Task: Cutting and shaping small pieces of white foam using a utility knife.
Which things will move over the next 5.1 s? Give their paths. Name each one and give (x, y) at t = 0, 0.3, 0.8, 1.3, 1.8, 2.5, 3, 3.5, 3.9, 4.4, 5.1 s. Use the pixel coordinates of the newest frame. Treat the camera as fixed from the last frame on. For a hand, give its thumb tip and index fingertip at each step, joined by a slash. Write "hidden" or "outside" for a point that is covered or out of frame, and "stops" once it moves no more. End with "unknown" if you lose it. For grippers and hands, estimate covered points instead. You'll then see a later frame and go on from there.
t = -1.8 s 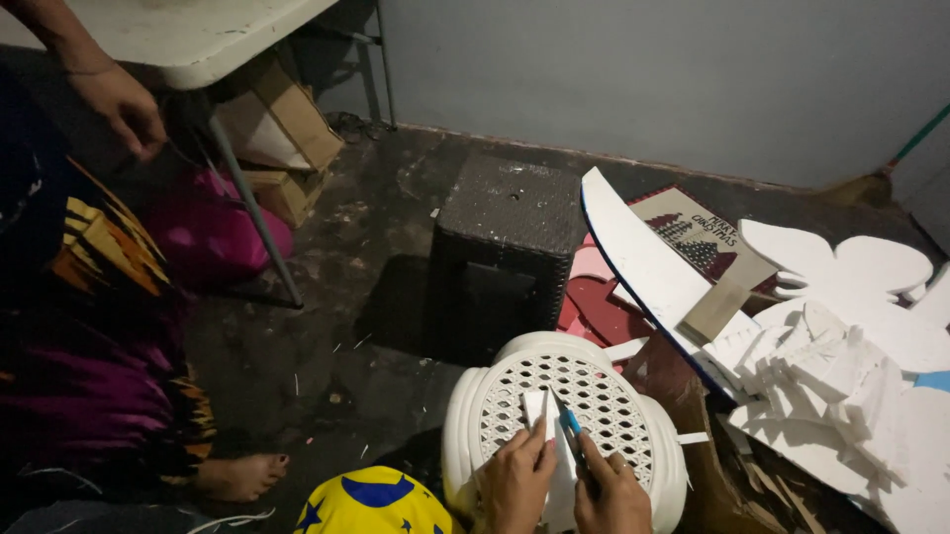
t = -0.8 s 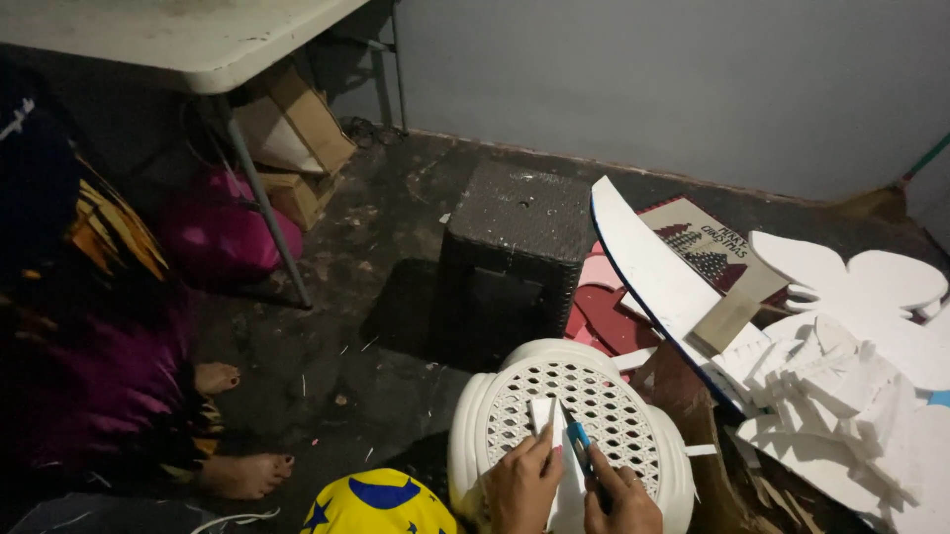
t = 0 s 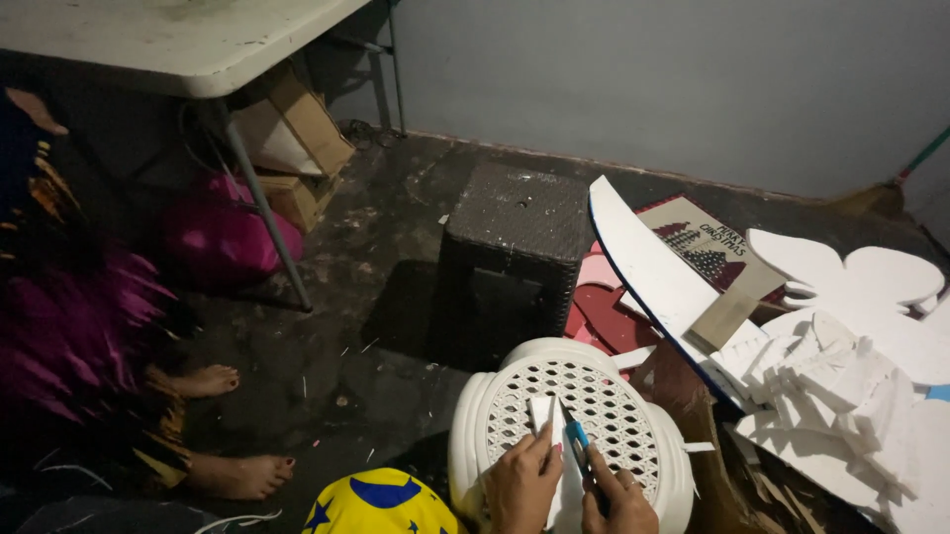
blue utility knife: (577, 438) (578, 437) (574, 437) (570, 430) (559, 413) stops
small white foam piece: (560, 458) (560, 458) (558, 456) (553, 450) (540, 436) stops
left hand: (553, 454)/(548, 430) (553, 453)/(548, 429) (551, 454)/(547, 427) (551, 440)/(547, 422) (534, 416)/(532, 396) (531, 416)/(529, 393) (532, 414)/(531, 389) stops
right hand: (591, 496)/(591, 451) (589, 493)/(590, 452) (587, 496)/(589, 453) (580, 488)/(583, 446) (563, 464)/(568, 422) (558, 464)/(576, 422) (573, 454)/(576, 429) (582, 447)/(572, 432) (594, 442)/(579, 430) stops

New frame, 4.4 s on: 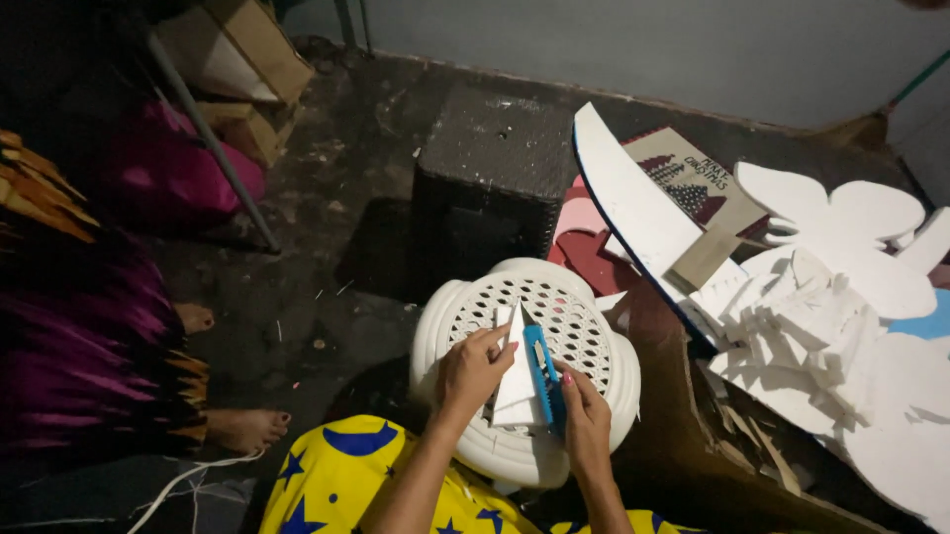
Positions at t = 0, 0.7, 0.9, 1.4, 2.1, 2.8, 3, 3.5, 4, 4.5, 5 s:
right hand: (567, 380)/(553, 367) (566, 374)/(551, 364) (565, 373)/(551, 363) (567, 372)/(553, 364) (541, 381)/(553, 351) (532, 375)/(545, 342) (530, 373)/(542, 342) (528, 381)/(540, 348) (530, 388)/(540, 356) (527, 385)/(543, 351) (533, 382)/(543, 346)

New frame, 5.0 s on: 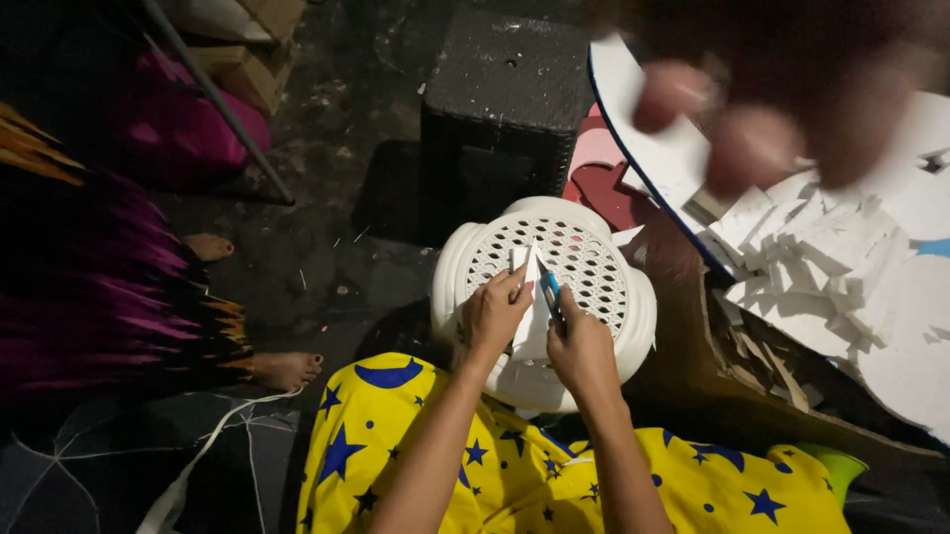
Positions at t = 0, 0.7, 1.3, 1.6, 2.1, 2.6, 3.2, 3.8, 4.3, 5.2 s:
blue utility knife: (551, 292) (555, 306) (553, 310) (552, 316) (555, 329) (554, 338) (551, 352) (548, 370) (557, 381) (636, 369)
small white foam piece: (531, 304) (534, 307) (533, 308) (534, 310) (533, 309) (532, 308) (531, 307) (533, 308) (538, 307) (554, 327)
left hand: (526, 287)/(525, 265) (527, 289)/(527, 269) (527, 287)/(527, 268) (527, 289)/(528, 268) (527, 288)/(526, 264) (527, 287)/(526, 265) (525, 287)/(523, 271) (525, 287)/(525, 270) (527, 288)/(527, 272) (534, 295)/(567, 278)
right hand: (552, 327)/(561, 292) (556, 342)/(564, 306) (555, 349)/(562, 309) (555, 352)/(564, 315) (557, 367)/(566, 330) (554, 376)/(568, 338) (552, 394)/(567, 356) (546, 412)/(560, 370) (554, 430)/(576, 389) (635, 414)/(649, 376)

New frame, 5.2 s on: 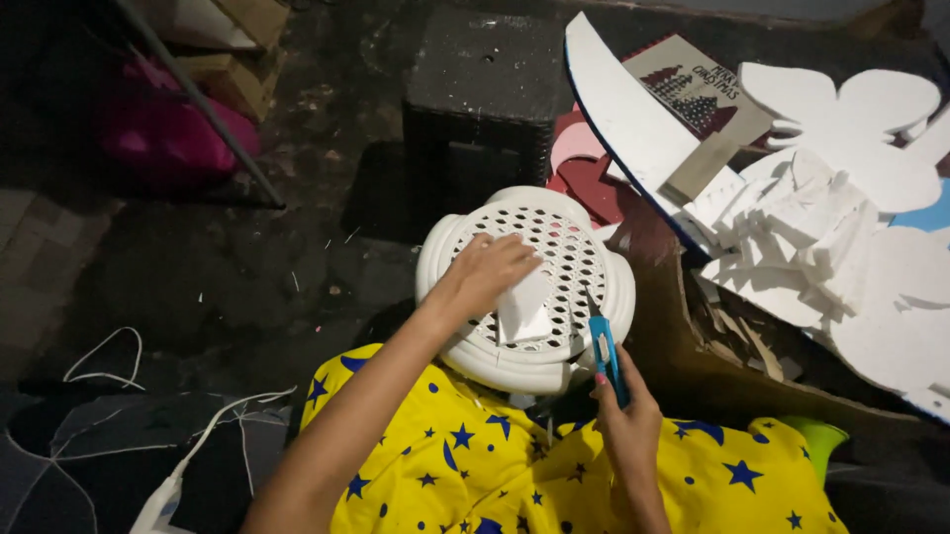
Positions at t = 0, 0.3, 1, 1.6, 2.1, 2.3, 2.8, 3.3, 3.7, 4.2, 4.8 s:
blue utility knife: (603, 341) (597, 309) (540, 284) (520, 283) (521, 282) (519, 283) (521, 283) (518, 282) (518, 285) (518, 296) (520, 307)
small white foam piece: (524, 304) (523, 289) (508, 288) stops
left hand: (505, 274)/(535, 257) (521, 285)/(500, 222) (495, 265)/(489, 245) (503, 264)/(499, 247) (501, 267)/(498, 247) (499, 265)/(496, 248) (500, 264)/(497, 248) (502, 266)/(499, 253) stops
right hand: (602, 383)/(616, 347) (586, 342)/(609, 312) (542, 315)/(556, 279) (523, 316)/(526, 279) (528, 322)/(531, 280) (526, 321)/(529, 281) (526, 318)/(529, 280) (524, 316)/(525, 278) (524, 318)/(525, 281) (525, 331)/(528, 294) (525, 344)/(528, 304)

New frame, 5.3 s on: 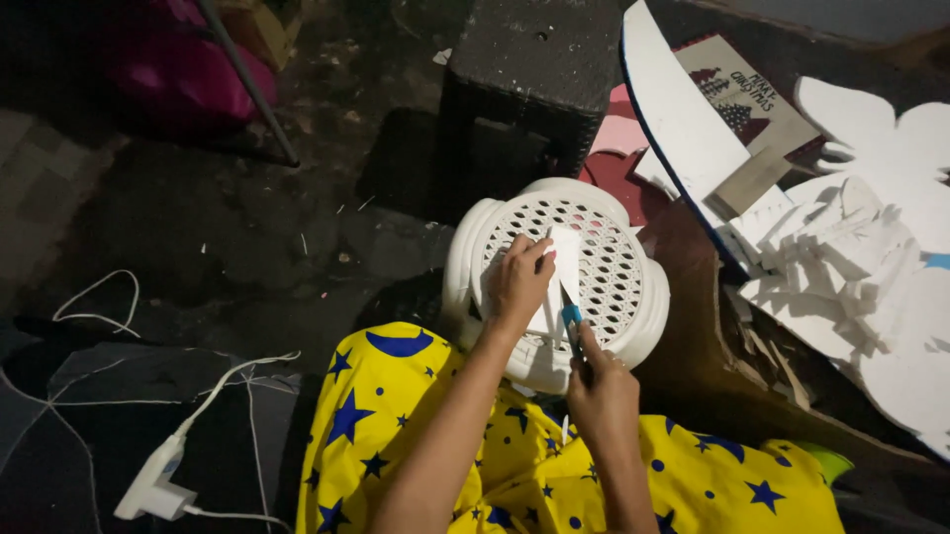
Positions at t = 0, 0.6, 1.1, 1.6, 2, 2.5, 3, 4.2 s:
blue utility knife: (573, 325) (572, 303) (575, 315) (579, 334) (579, 342) (577, 356) (575, 357) (586, 360)
left hand: (551, 257)/(549, 245) (558, 257)/(544, 230) stops
right hand: (578, 370)/(585, 326) (576, 347)/(580, 304) (581, 358)/(584, 315) (588, 383)/(590, 335) (588, 389)/(593, 345) (582, 408)/(590, 362) (575, 406)/(584, 363) (586, 414)/(599, 372)

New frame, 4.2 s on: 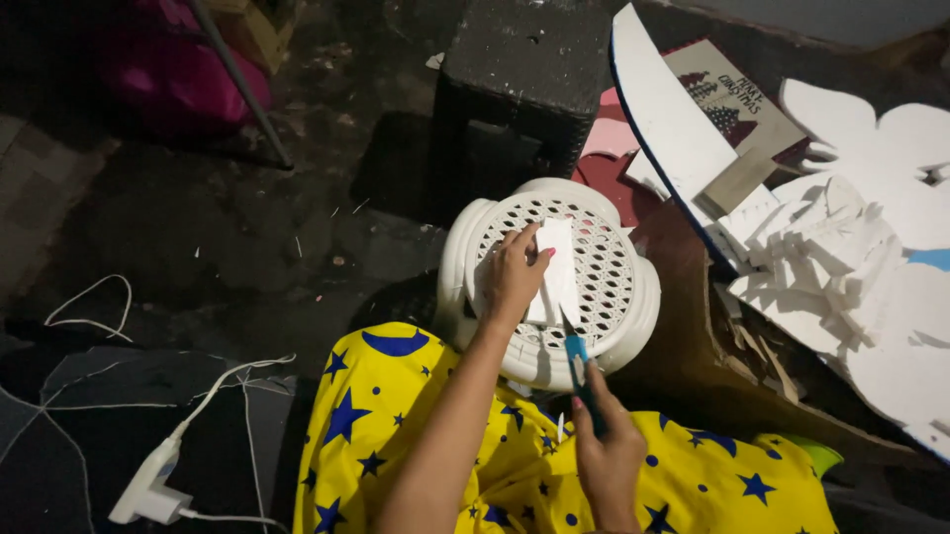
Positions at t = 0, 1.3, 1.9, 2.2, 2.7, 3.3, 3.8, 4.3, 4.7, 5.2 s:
blue utility knife: (577, 357) (570, 268) (566, 272) (565, 275) (576, 270) (571, 268) (570, 272) (572, 290) (570, 308) (569, 326)
right hand: (578, 410)/(591, 368) (570, 298)/(579, 263) (567, 303)/(575, 269) (565, 307)/(575, 272) (576, 306)/(589, 271) (573, 302)/(584, 269) (573, 305)/(581, 270) (575, 325)/(579, 289) (574, 344)/(578, 306) (572, 367)/(579, 326)

